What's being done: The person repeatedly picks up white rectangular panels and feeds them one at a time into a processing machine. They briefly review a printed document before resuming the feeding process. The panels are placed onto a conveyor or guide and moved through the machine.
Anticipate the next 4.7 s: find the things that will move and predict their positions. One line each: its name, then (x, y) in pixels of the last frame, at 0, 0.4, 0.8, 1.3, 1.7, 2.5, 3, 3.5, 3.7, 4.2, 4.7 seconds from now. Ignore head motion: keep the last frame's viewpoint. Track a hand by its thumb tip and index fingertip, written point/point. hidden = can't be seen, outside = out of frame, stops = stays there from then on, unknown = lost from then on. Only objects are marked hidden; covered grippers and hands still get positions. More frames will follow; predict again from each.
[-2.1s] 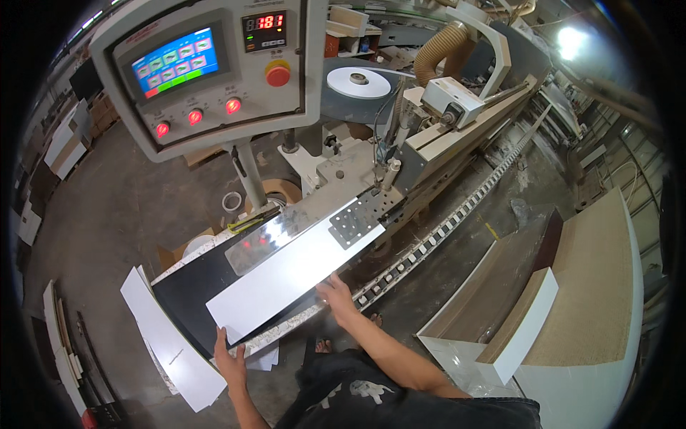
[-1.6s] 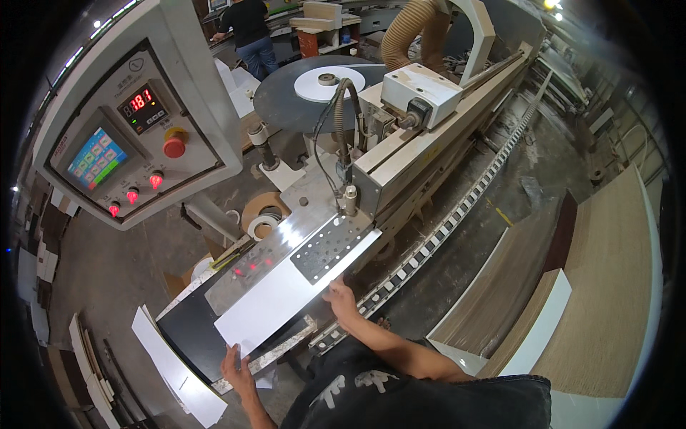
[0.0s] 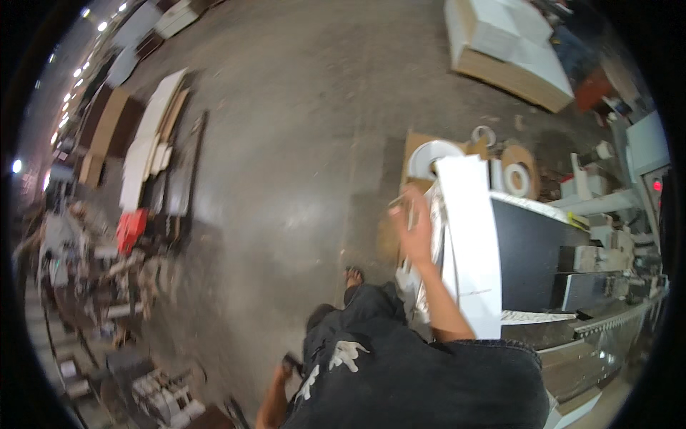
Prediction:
perforated metal glue pot lid: hidden hidden hidden hidden hidden (656, 232) (656, 232) (656, 232) (656, 231) (660, 195) (656, 193)
left hand: (295, 362)/(288, 361) (295, 229)/(299, 234) (262, 43)/(263, 43) (392, 53)/(389, 59) (488, 49)/(485, 54) (565, 76)/(563, 75) (637, 109)/(636, 112) (632, 133)/(629, 132) (637, 142)/(634, 141) (664, 198)/(663, 202) (656, 185)/(655, 191)
right hand: (395, 210)/(407, 190) (301, 113)/(302, 102) (379, 45)/(385, 41) (496, 14)/(502, 19) (551, 69)/(556, 78) (627, 105)/(628, 112) (651, 158)/(650, 165) (657, 227)/(655, 234) (657, 230)/(656, 234) (662, 197)/(659, 196) (659, 188)/(654, 187)

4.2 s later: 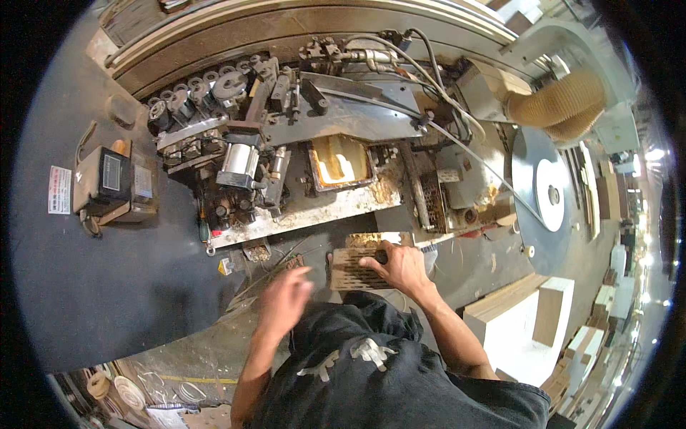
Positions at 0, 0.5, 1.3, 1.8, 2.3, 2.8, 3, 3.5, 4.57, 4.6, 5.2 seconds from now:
perforated metal glue pot lid: (364, 266) (347, 278) (314, 292) (304, 319) (298, 306) (303, 302) (312, 298) (304, 293) (303, 294) (302, 297) (282, 332)
white and blue hot melt adhesive bag: (430, 258) (430, 258) (402, 268) (397, 265) (408, 272) (432, 262) (442, 257) (455, 259) (447, 258) (443, 258) (442, 265)
left hand: (309, 284)/(307, 268) (350, 301)/(345, 285) (310, 304)/(300, 302) (299, 327)/(290, 328) (292, 312)/(284, 309) (298, 308)/(287, 305) (307, 303)/(295, 299) (299, 299)/(286, 300) (300, 303)/(285, 302) (301, 304)/(286, 303) (277, 341)/(265, 334)
right hand: (363, 262)/(387, 253) (359, 293)/(365, 287) (369, 248)/(372, 240) (385, 284)/(389, 283) (412, 263)/(413, 263) (441, 277)/(439, 273) (446, 279)/(449, 275) (435, 305)/(441, 307) (415, 286)/(415, 288) (412, 289)/(414, 290) (410, 303)/(414, 300)

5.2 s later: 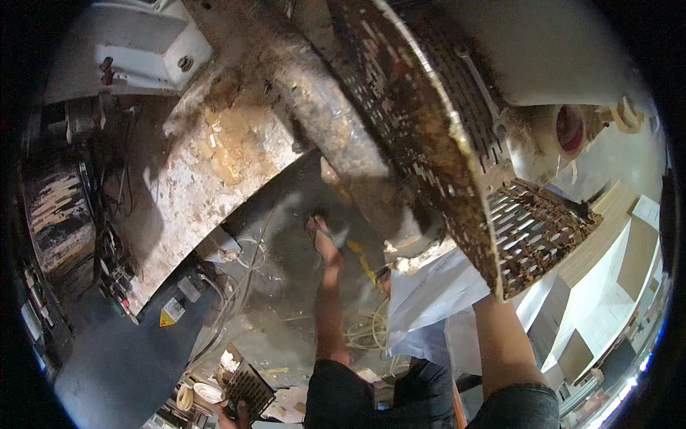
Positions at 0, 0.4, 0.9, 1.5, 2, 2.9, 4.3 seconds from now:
perforated metal glue pot lid: (247, 388) (238, 386) (233, 382) (203, 382) (232, 405) (255, 380) (265, 366)
translucent plastic scoop cup: hidden hidden hidden (469, 273) (454, 351) (44, 291) (43, 286)
left hand: (238, 404)/(223, 397) (239, 405)/(217, 401) (227, 395)/(214, 391) (200, 399)/(188, 399) (233, 415)/(223, 411) (254, 390)/(245, 387) (262, 378)/(260, 375)
right hand: (456, 282)/(463, 275) (451, 267)/(459, 264) (454, 233)/(459, 239) (449, 295)/(447, 292) (441, 381)/(438, 376) (58, 354)/(54, 332) (41, 287)/(39, 275)

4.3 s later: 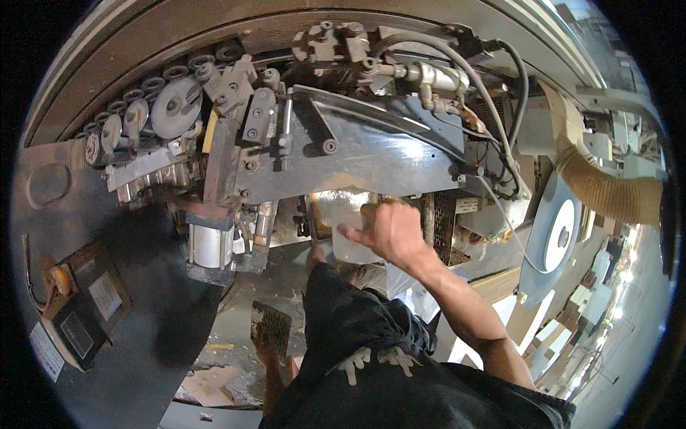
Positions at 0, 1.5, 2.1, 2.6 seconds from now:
perforated metal glue pot lid: (271, 325) (236, 377) (246, 352) (267, 328)
translucent plastic scoop cup: (356, 234) hidden (414, 290) (428, 310)
left hand: (272, 334)/(259, 334) (246, 384)/(218, 380) (251, 362)/(231, 356) (269, 336)/(251, 327)
right hand: (343, 232)/(376, 232) (394, 264)/(393, 266) (404, 299)/(402, 296) (414, 324)/(415, 325)

